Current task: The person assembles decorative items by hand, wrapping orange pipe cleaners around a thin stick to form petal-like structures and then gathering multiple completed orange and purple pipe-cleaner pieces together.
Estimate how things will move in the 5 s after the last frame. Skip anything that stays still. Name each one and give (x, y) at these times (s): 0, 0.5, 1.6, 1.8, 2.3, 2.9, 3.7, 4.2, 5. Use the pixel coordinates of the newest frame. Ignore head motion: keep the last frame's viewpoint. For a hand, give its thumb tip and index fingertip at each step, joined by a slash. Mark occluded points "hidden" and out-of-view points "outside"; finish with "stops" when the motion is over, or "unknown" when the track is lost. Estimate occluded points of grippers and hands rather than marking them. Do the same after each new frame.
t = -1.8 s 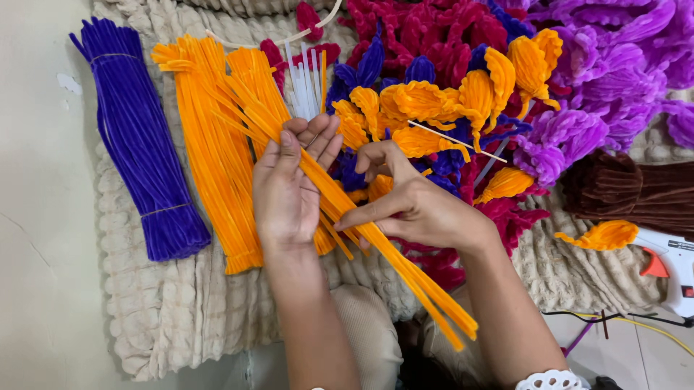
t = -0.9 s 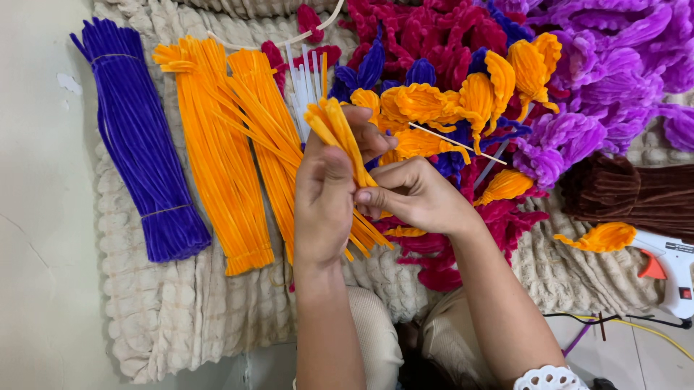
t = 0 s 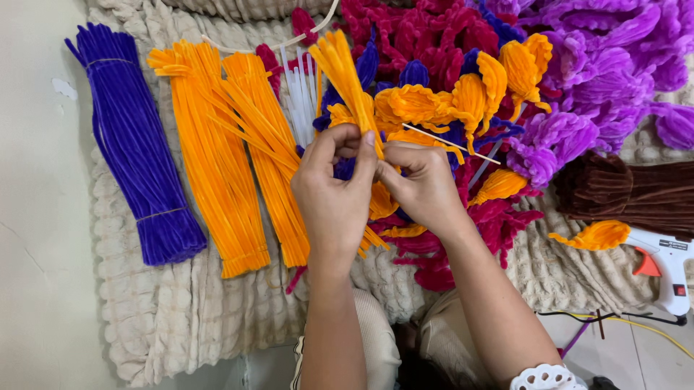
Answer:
bunch of orange pipe cleaners: (352, 95) (337, 118) (323, 172) (325, 180) (319, 188) (305, 193) (311, 166) (321, 174) (315, 148)
left hand: (373, 135)/(363, 133) (326, 132)/(326, 118) (318, 153)/(341, 156) (308, 155)/(332, 163) (252, 156)/(300, 185) (208, 162)/(256, 195) (245, 151)/(300, 155) (359, 196)/(365, 185) (337, 145)/(332, 149)
right hand: (368, 157)/(385, 185) (352, 178)/(360, 206) (351, 226)/(354, 236) (354, 232)/(354, 240) (347, 225)/(336, 228) (380, 197)/(344, 180) (357, 185)/(341, 210) (367, 189)/(368, 222) (346, 181)/(340, 145)

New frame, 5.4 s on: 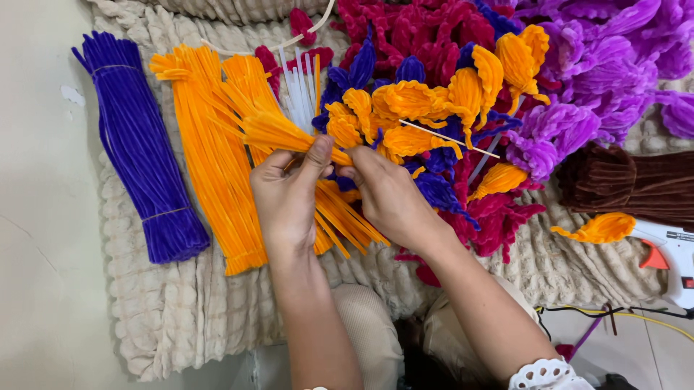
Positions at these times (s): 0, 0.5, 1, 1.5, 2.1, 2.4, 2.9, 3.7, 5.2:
bunch of orange pipe cleaners: (309, 145) (318, 155) (319, 175) (363, 178) (374, 186) (377, 188) (364, 173) (368, 202) (352, 148)
left hand: (328, 139)/(324, 146) (329, 154)/(331, 149) (306, 162)/(316, 165) (336, 158)/(354, 163) (354, 170)/(368, 173) (358, 168)/(376, 166) (370, 184)/(371, 162) (376, 207)/(386, 181) (371, 151)/(376, 141)
right hand: (347, 167)/(343, 170) (348, 168)/(350, 190) (389, 167)/(349, 167) (358, 209)/(361, 171) (384, 181)/(371, 181) (383, 196)/(369, 191) (383, 195)/(367, 185) (375, 211)/(377, 222) (377, 146)/(365, 137)

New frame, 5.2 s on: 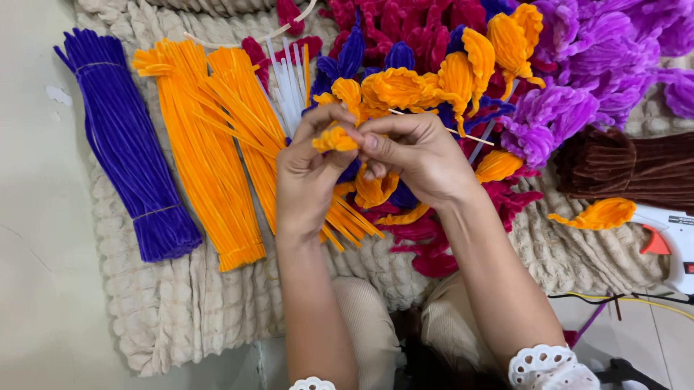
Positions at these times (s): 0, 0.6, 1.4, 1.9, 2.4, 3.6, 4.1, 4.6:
bunch of orange pipe cleaners: (337, 141) (341, 182) (241, 139) (211, 146) (356, 185) (342, 166) (298, 137) (338, 156)
single orange pipe cleaner: hidden hidden hidden (306, 184) (335, 140) (393, 136) (363, 200) (357, 165)
left hand: (356, 144)/(362, 134) (352, 183)/(340, 209) (239, 152)/(259, 162) (205, 149)/(241, 161) (348, 190)/(366, 200) (335, 168)/(347, 195) (295, 144)/(318, 161) (329, 161)/(343, 183)
right hand: (363, 138)/(352, 130) (348, 172)/(334, 170) (304, 172)/(308, 173) (351, 217)/(315, 210) (348, 154)/(321, 150) (356, 168)/(355, 179) (367, 196)/(354, 190) (357, 163)/(345, 134)

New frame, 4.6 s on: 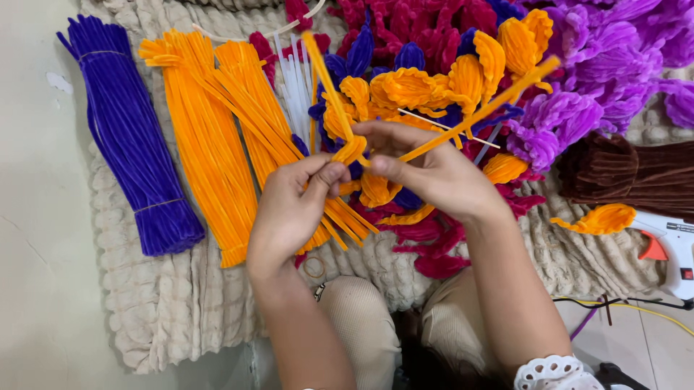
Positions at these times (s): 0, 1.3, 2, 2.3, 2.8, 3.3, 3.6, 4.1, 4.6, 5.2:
bunch of orange pipe cleaners: (347, 154) (402, 208) (400, 243) (397, 243) (387, 240) (337, 204) (334, 215) (322, 205) (338, 208) hidden
single orange pipe cleaner: (367, 164) (437, 108) (358, 192) (360, 163) (347, 183) (285, 181) (270, 196) (267, 190) (285, 171) (286, 174)
left hand: (339, 158)/(351, 181) (374, 150)/(380, 117) (329, 137)/(354, 114) (342, 140)/(378, 149) (315, 142)/(342, 159) (205, 154)/(242, 159) (178, 163)/(215, 168) (176, 160)/(212, 164) (323, 207)/(340, 191) (342, 179)/(331, 183)
right hand: (368, 161)/(355, 132) (414, 117)/(412, 135) (364, 162)/(344, 211) (352, 177)/(369, 222) (341, 218)/(317, 145) (331, 217)/(314, 210) (319, 236)/(327, 232) (319, 208)/(329, 232) (348, 209)/(358, 234) (345, 181)/(351, 208)

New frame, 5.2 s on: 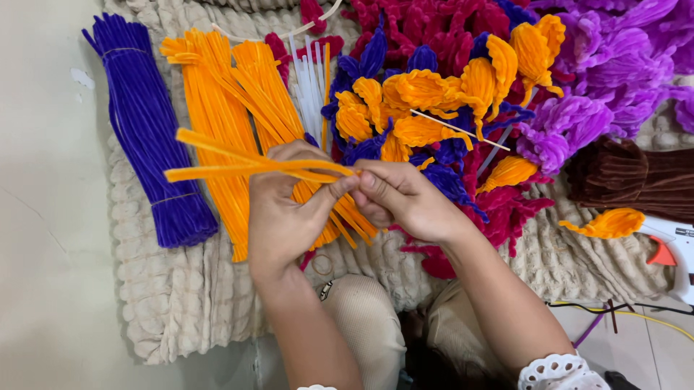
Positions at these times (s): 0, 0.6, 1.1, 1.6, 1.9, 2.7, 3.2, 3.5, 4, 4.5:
single orange pipe cleaner: (304, 169) (372, 118) (358, 147) (379, 136) (390, 83) (314, 122) (321, 134) (326, 138) (319, 134) (398, 199)
thin wooden stick: (461, 130) (461, 130) (461, 130) (461, 130) (461, 130) (456, 126) (487, 79) (452, 99) (441, 127) hidden
left hand: (359, 175)/(348, 179) (383, 121)/(377, 133) (371, 147)/(374, 144) (374, 150)/(370, 155) (366, 132)/(364, 131) (312, 129)/(310, 118) (321, 140)/(321, 132) (328, 143)/(329, 135) (318, 141)/(320, 135) (406, 203)/(404, 205)
right hand: (361, 178)/(365, 205) (389, 130)/(383, 156) (390, 157)/(395, 192) (378, 154)/(376, 181) (376, 144)/(375, 159) (458, 112)/(460, 111) (482, 91)/(489, 82) (454, 116)/(459, 100) (452, 131)/(455, 132) (429, 105)/(416, 117)

